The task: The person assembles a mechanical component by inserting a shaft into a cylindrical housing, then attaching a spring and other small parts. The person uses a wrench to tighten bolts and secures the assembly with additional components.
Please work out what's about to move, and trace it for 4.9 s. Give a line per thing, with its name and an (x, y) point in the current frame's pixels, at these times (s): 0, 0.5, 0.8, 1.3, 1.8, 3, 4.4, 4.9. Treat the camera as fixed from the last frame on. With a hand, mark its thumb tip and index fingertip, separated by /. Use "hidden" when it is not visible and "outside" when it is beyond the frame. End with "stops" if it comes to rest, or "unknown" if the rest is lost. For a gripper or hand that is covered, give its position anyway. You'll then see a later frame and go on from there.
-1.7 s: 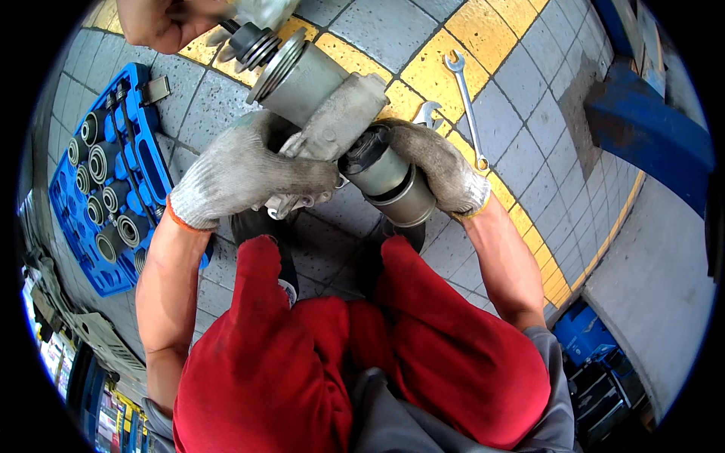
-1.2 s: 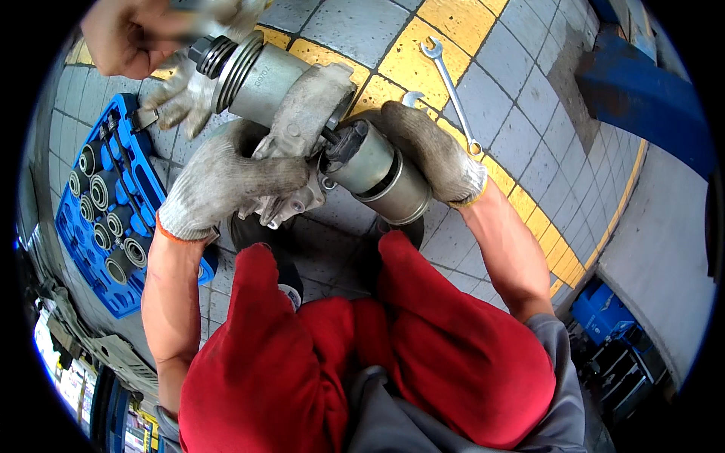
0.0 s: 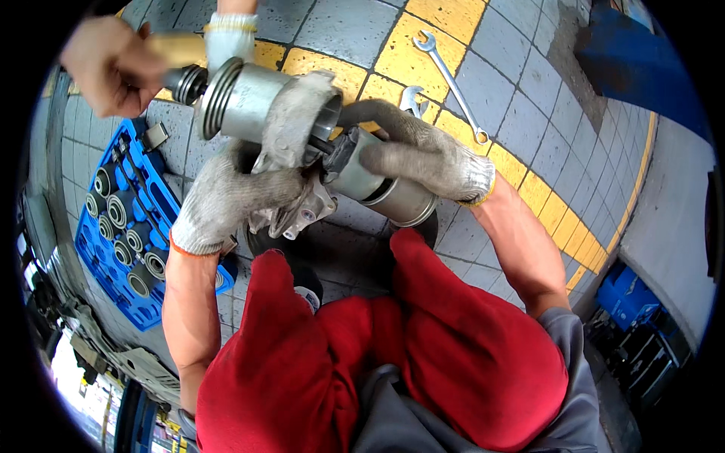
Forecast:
cast aluminium bracket housing: (290, 153) (275, 165) (272, 165) (273, 173) (275, 173) (289, 163) (303, 158) (303, 158)
steel press cup with bushing and threaded rod: (385, 185) (389, 188) (387, 193) (393, 199) (404, 200) (405, 190) (393, 159) (396, 172)
left hand: (288, 172)/(273, 130) (251, 152)/(262, 123) (239, 149)/(254, 129) (233, 158)/(262, 130) (245, 163)/(264, 137) (288, 177)/(280, 150) (312, 187)/(291, 148) (310, 177)/(291, 154)
right hand: (367, 160)/(345, 118) (359, 177)/(343, 112) (371, 169)/(355, 137) (389, 172)/(351, 154) (396, 168)/(352, 135) (383, 187)/(364, 131) (370, 178)/(364, 114) (373, 171)/(356, 125)

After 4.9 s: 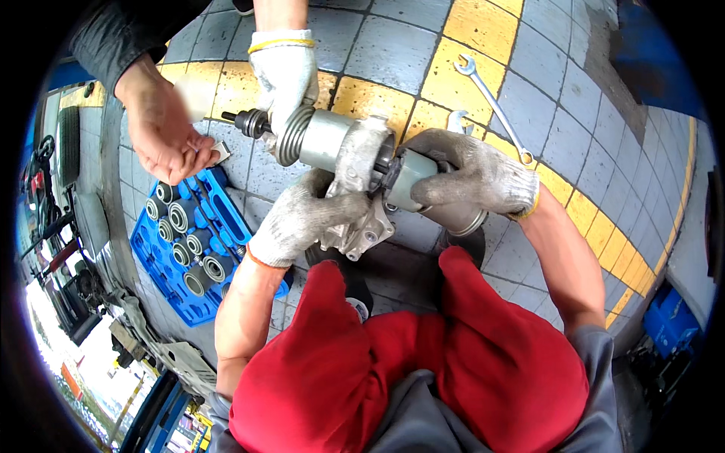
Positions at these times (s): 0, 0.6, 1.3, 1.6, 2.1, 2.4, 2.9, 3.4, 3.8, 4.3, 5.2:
cast aluminium bracket housing: (357, 181) (347, 184) (350, 182) (349, 181) (361, 182) (360, 181) (359, 182) (350, 188) (339, 192) (343, 190) (356, 187)
steel press cup with bushing and threaded rod: (439, 195) (435, 173) (429, 176) (430, 176) (434, 175) (433, 173) (432, 174) (438, 174) (441, 165) (446, 159) (442, 158)
left hand: (363, 198)/(346, 177) (354, 194)/(343, 170) (359, 197)/(351, 176) (361, 199)/(351, 177) (371, 200)/(351, 173) (372, 199)/(351, 172) (362, 201)/(350, 174) (351, 192)/(351, 177) (296, 148)/(336, 141) (310, 136)/(343, 131) (336, 144)/(360, 151)
right hand: (417, 195)/(404, 151) (459, 135)/(415, 141) (446, 142)/(415, 141) (443, 148)/(414, 146) (445, 152)/(415, 144) (445, 151)/(416, 142) (443, 150)/(413, 141) (450, 145)/(415, 144) (462, 120)/(419, 143) (464, 108)/(428, 137) (462, 110)/(431, 138)

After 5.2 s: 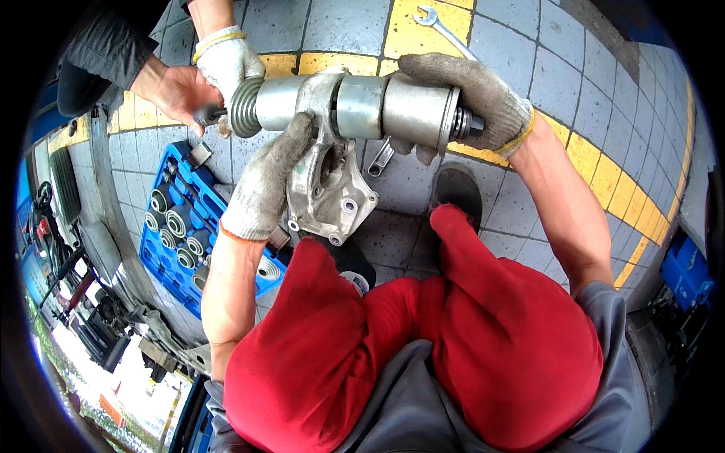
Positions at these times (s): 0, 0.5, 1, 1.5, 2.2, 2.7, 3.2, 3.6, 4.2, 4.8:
cast aluminium bracket housing: (325, 159) (320, 164) (327, 150) (333, 148) (350, 146) (351, 140) (357, 135) (362, 126) (358, 130) (356, 130)
steel press cup with bushing and threaded rod: (404, 111) (399, 111) (403, 104) (404, 111) (421, 115) (433, 105) (430, 112) (434, 105) stops
left hand: (294, 120)/(325, 122) (285, 116)/(317, 109) (302, 122)/(330, 124) (335, 133)/(338, 138) (356, 139)/(346, 141) (357, 128)/(356, 142) (360, 135)/(346, 139) (379, 144)/(334, 141) (382, 155)/(314, 126) (374, 151)/(313, 111)
right hand: (414, 56)/(390, 93) (411, 42)/(381, 98) (449, 103)/(416, 61) (430, 95)/(403, 84) (440, 69)/(404, 84) (447, 67)/(416, 76) stops

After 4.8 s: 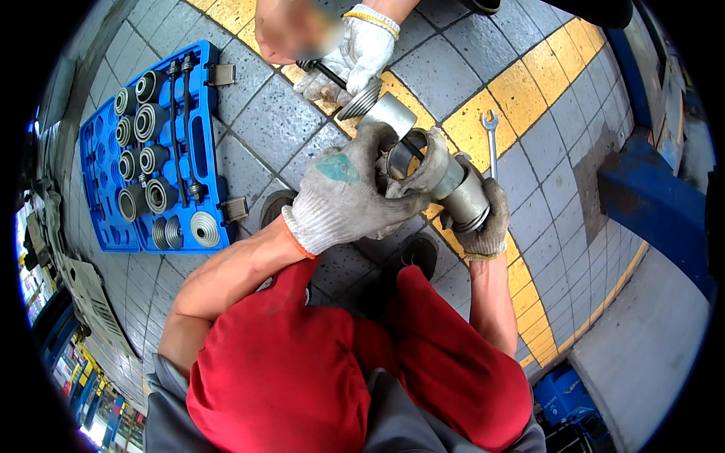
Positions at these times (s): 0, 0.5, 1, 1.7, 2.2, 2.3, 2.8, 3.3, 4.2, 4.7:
cast aluminium bracket housing: (412, 177) (410, 178) (408, 176) (408, 177) (387, 177) (376, 174) (325, 166) (306, 159) (403, 179) (388, 181)
steel press cup with bushing and threaded rod: (462, 196) (461, 195) (461, 195) (462, 196) (454, 192) (454, 193) (460, 176) (468, 175) (459, 214) (446, 227)
left hand: (415, 203)/(385, 133) (420, 199)/(377, 138) (421, 200)/(379, 135) (415, 203)/(378, 136) (386, 177)/(360, 143) (374, 159)/(369, 134) (302, 126)/(317, 78) (279, 102)/(305, 66) (402, 203)/(375, 139) (397, 204)/(371, 134)
right hand: (494, 179)/(457, 162) (493, 178)/(456, 161) (493, 176)/(455, 160) (491, 175)/(455, 160) (499, 180)/(458, 163) (503, 190)/(460, 167) (463, 238)/(511, 185) (474, 243)/(543, 180) (472, 173)/(441, 156) (438, 202)/(415, 173)

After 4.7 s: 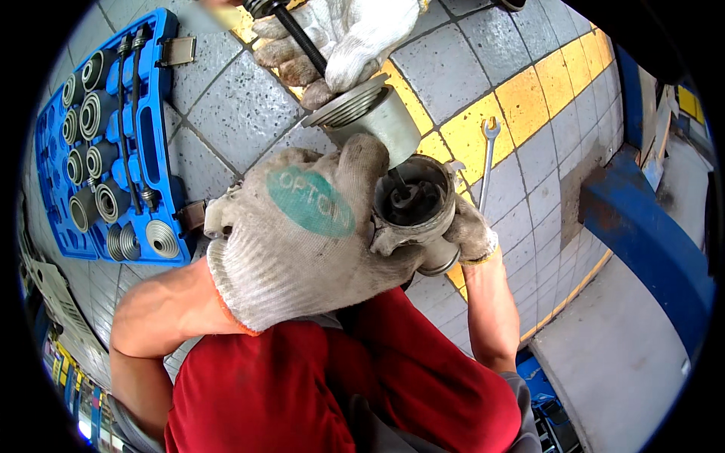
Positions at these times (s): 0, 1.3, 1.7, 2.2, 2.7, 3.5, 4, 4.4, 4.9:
cast aluminium bracket housing: (391, 224) (375, 212) (357, 181) (345, 165) (340, 156) (330, 147) (325, 145) (318, 146) (314, 146)
steel press cup with bushing and threaded rod: (436, 251) (422, 244) (405, 201) (408, 192) (394, 182) (375, 162) (372, 155) stops
left hand: (397, 248)/(374, 160) (366, 239)/(337, 173) (367, 206)/(326, 148) (363, 180)/(328, 133) (363, 176)/(319, 125) (345, 146)/(315, 113) (349, 145)/(313, 109) (335, 143)/(306, 110) (326, 123)/(313, 109)
right hand: (431, 224)/(405, 183) (430, 219)/(391, 186) (390, 196)/(389, 151) (408, 192)/(410, 147) (390, 187)/(421, 132) (360, 178)/(384, 145) (350, 172)/(379, 136) stops

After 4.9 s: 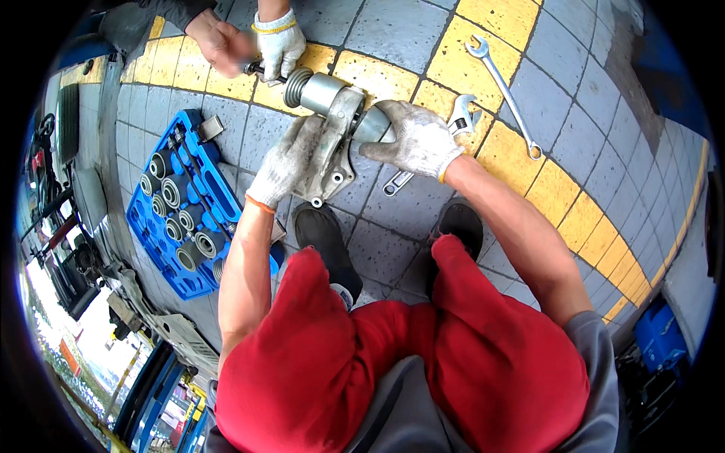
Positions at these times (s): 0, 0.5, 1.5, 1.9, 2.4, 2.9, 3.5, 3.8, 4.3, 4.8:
cast aluminium bracket housing: (330, 145) (321, 127) (302, 130) (302, 129) (301, 121) (289, 113) (238, 52) (264, 3) outside outside
steel press cup with bushing and threaded rod: (378, 128) (385, 150) (383, 148) (381, 145) (375, 143) (390, 127) (432, 149) (446, 176) (424, 202) (428, 195)
left hand: (321, 124)/(319, 118) (308, 151)/(305, 112) (260, 152)/(252, 130) (283, 152)/(274, 123) (304, 144)/(283, 115) (294, 138)/(274, 110) (250, 96)/(215, 67) (251, 43)/(211, 20) (412, 176)/(417, 151) (423, 205)/(415, 148)
right hand: (367, 150)/(383, 111) (381, 140)/(394, 106) (407, 102)/(404, 92) (384, 161)/(398, 116) (370, 165)/(389, 120) (386, 151)/(409, 112) (440, 155)/(424, 120) (458, 157)/(428, 154) (426, 173)/(402, 175) (442, 121)/(402, 168)

